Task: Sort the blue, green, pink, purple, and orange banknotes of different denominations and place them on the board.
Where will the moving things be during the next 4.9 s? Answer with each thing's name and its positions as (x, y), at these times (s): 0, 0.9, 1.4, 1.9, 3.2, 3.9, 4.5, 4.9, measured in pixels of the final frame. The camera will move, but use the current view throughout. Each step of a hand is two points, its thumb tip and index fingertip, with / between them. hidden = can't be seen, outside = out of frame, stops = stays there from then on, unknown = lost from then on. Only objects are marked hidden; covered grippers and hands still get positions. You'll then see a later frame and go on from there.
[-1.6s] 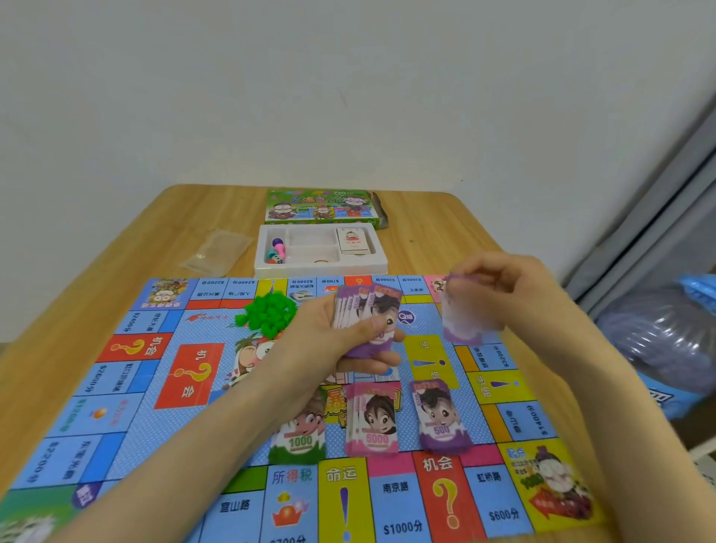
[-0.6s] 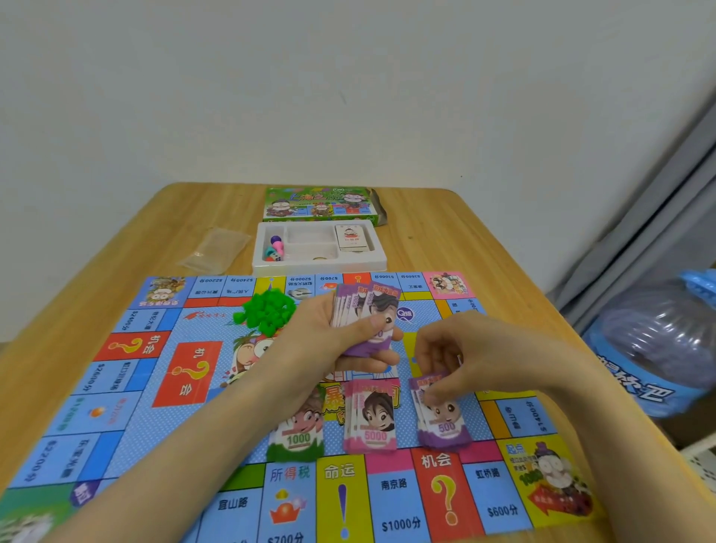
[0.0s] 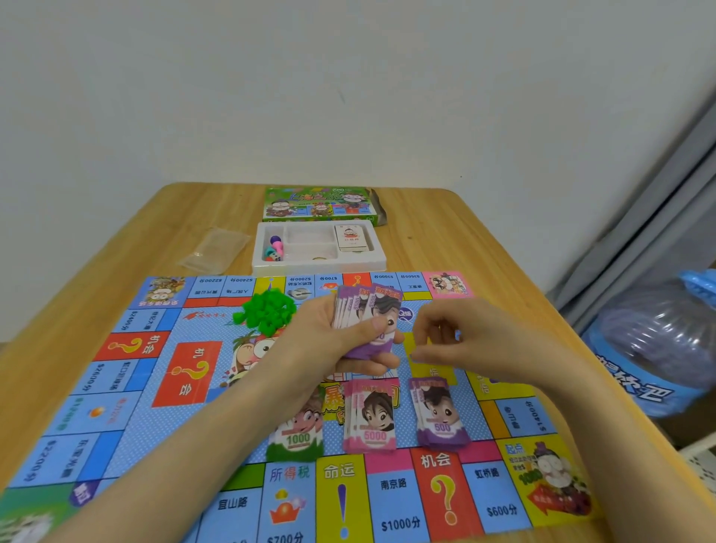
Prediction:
stack of play banknotes: (367, 321) (362, 318) (352, 311) (354, 311) (370, 331) (369, 324) (364, 319) (363, 319)
purple 500 banknote: (383, 322) (400, 315) (436, 379) (439, 409) (439, 407) (439, 407) hidden hidden
purple 500 banknote: hidden hidden (351, 315) (354, 316) (393, 334) (428, 314) (436, 403) (437, 408)
left hand: (394, 320)/(396, 316) (398, 318)/(389, 329) (353, 275)/(372, 307) (357, 276)/(375, 309) (400, 334)/(405, 316) (382, 317)/(400, 305) (372, 310)/(392, 305) (373, 308)/(392, 305)
right hand: (402, 354)/(419, 353) (400, 303)/(403, 296) (418, 344)/(420, 353) (410, 380)/(420, 380) (390, 309)/(403, 302) (423, 278)/(411, 287) (408, 376)/(409, 374) (408, 389)/(406, 369)

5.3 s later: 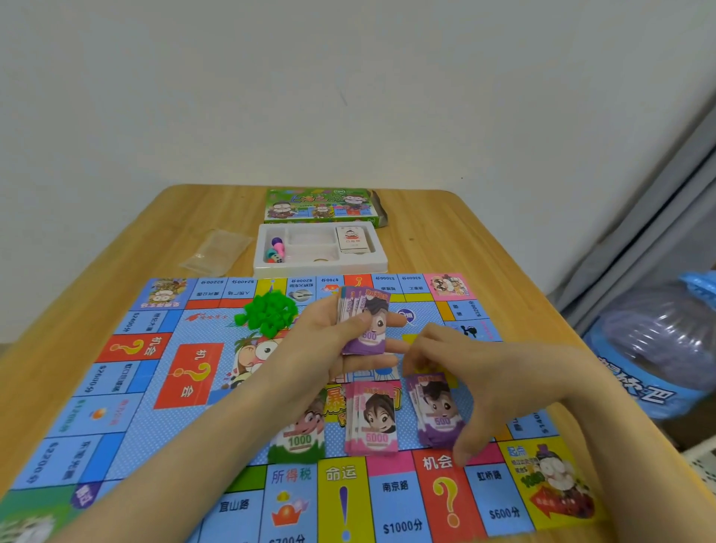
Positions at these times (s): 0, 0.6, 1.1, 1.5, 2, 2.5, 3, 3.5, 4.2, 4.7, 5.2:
purple 500 banknote: hidden hidden (389, 331) (404, 324) (442, 395) (447, 408) (444, 406) (441, 411) stops
left hand: (374, 310)/(392, 305) (374, 311)/(391, 306) (395, 330)/(402, 313) (379, 316)/(396, 310) (376, 312)/(392, 304) (377, 315)/(394, 309) (378, 317)/(396, 309) (378, 316)/(395, 310) (375, 315)/(394, 309) (377, 316)/(395, 310) (399, 332)/(404, 316)
right hand: (440, 461)/(397, 376) (430, 452)/(404, 373) (396, 309)/(402, 307) (410, 301)/(409, 299) (418, 362)/(420, 365) (410, 373)/(418, 377) (409, 363)/(421, 374) (406, 353)/(426, 372) (444, 464)/(399, 378) (430, 449)/(408, 375) (401, 313)/(409, 313)

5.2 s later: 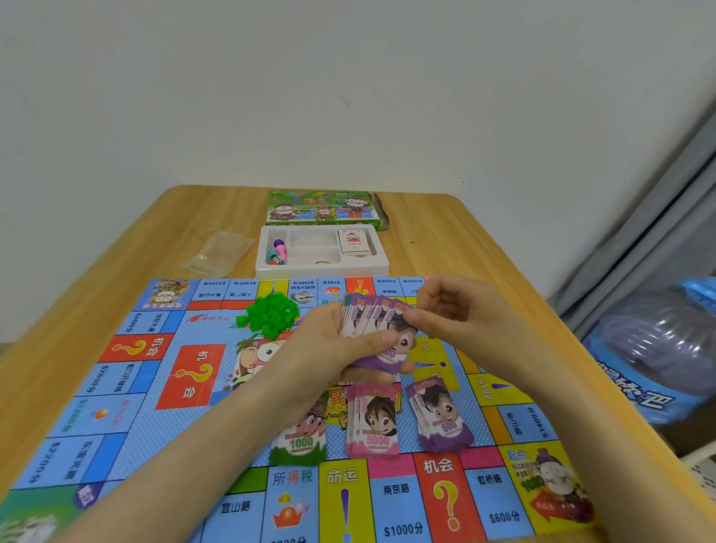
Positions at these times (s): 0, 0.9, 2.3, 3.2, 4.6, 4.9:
stack of play banknotes: (371, 330) (370, 322) (370, 314) (388, 342) (378, 326) (377, 325)
purple 500 banknote: (397, 338) (434, 365) (439, 415) (439, 415) hidden hidden
purple 500 banknote: hidden (386, 327) (381, 322) (415, 369) (435, 415) (430, 414)
left hand: (400, 335)/(405, 319) (380, 317)/(389, 310) (376, 310)/(390, 301) (412, 352)/(420, 329) (394, 336)/(397, 319) (394, 334)/(398, 317)
right hand: (403, 316)/(411, 317) (419, 329)/(425, 348) (442, 467)/(412, 355) (441, 369)/(425, 341) (427, 375)/(433, 368) (432, 374)/(433, 363)

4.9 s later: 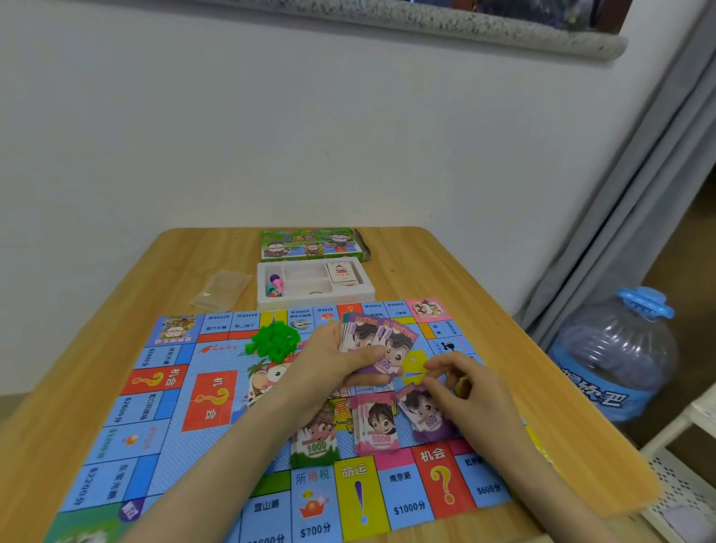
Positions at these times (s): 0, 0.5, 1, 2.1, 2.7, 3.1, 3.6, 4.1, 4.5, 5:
purple 500 banknote: (396, 347) (395, 349) (395, 349) (429, 378) (425, 406) (424, 409) (426, 410) (426, 410) (426, 410) hidden
purple 500 banknote: hidden hidden hidden (391, 351) (389, 350) (388, 349) (387, 346) (391, 349) (414, 360) (431, 394)
right hand: (421, 381)/(421, 371) (395, 409)/(388, 385) (405, 382)/(409, 372) (437, 367)/(436, 366) (413, 384)/(420, 378) (418, 378)/(405, 375) (421, 440)/(384, 374) (416, 407)/(405, 347) (426, 381)/(412, 340) (422, 381)/(428, 356)

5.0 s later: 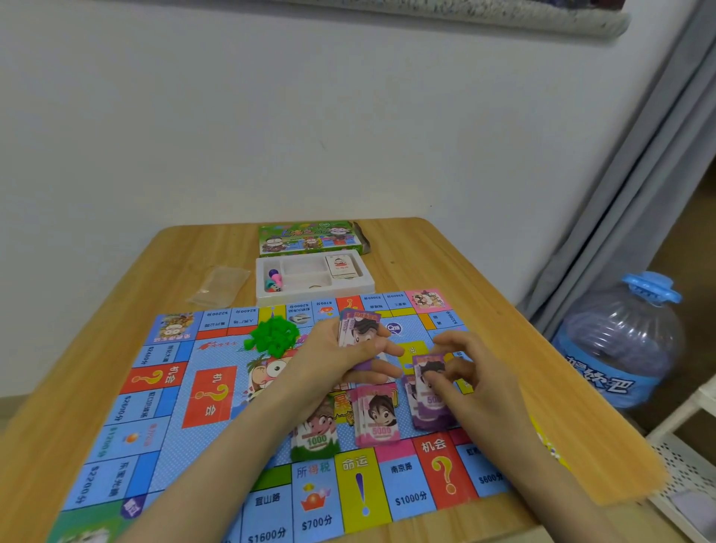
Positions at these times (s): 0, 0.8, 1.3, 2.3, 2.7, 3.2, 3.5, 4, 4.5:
stack of play banknotes: (359, 336) (359, 336) (358, 336) (371, 343) (372, 344) (367, 337) stops
purple 500 banknote: (431, 385) (428, 397) (426, 404) (426, 404) (426, 404) hidden hidden hidden hidden
purple 500 banknote: hidden hidden hidden (386, 340) (412, 356) (432, 397) (431, 398) (431, 401) (424, 406)
left hand: (389, 337)/(391, 334) (389, 338)/(391, 333) (387, 336)/(389, 333) (394, 344)/(401, 336) (398, 352)/(398, 345) (391, 339)/(391, 340) stops
right hand: (423, 373)/(428, 347) (407, 397)/(399, 371) (406, 430)/(384, 355) (409, 394)/(402, 326) (435, 369)/(416, 334) (424, 379)/(423, 357) (424, 381)/(423, 358) (413, 391)/(410, 366) (404, 438)/(410, 361)

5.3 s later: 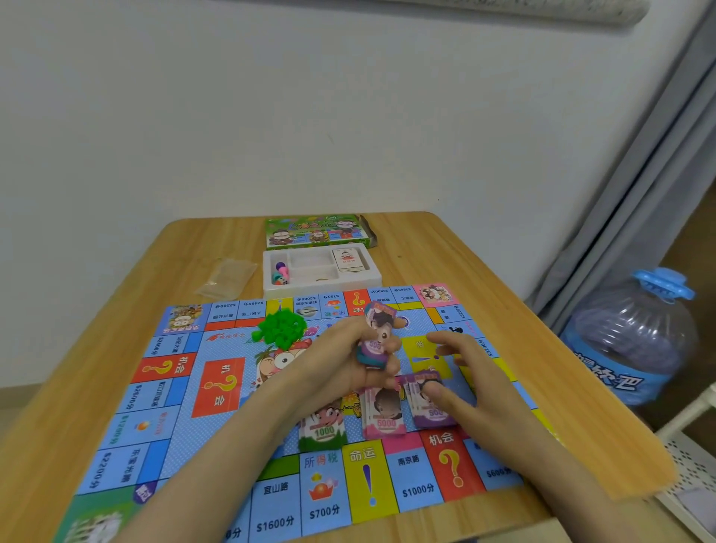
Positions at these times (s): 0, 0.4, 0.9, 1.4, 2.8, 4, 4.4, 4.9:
stack of play banknotes: (377, 336) (382, 340) (376, 339) (374, 337) (280, 289) (205, 323) (197, 321) (198, 322)
purple 500 banknote: (380, 333) (403, 340) (457, 358) (434, 392) stops
teal-blue 100 banknote: hidden hidden hidden hidden (284, 290) (236, 325) (190, 445) (198, 446)
left hand: (385, 332)/(412, 326) (405, 346)/(416, 332) (397, 336)/(403, 337) (394, 334)/(401, 334) (287, 274)/(311, 267) (218, 298)/(229, 309) (205, 295)/(220, 305) (205, 292)/(222, 306)
right hand: (424, 388)/(422, 336) (423, 391)/(418, 320) (460, 352)/(458, 349) (427, 384)/(431, 363) (412, 356)/(407, 328) (237, 293)/(233, 302) (164, 412)/(169, 407) (159, 409)/(180, 393)

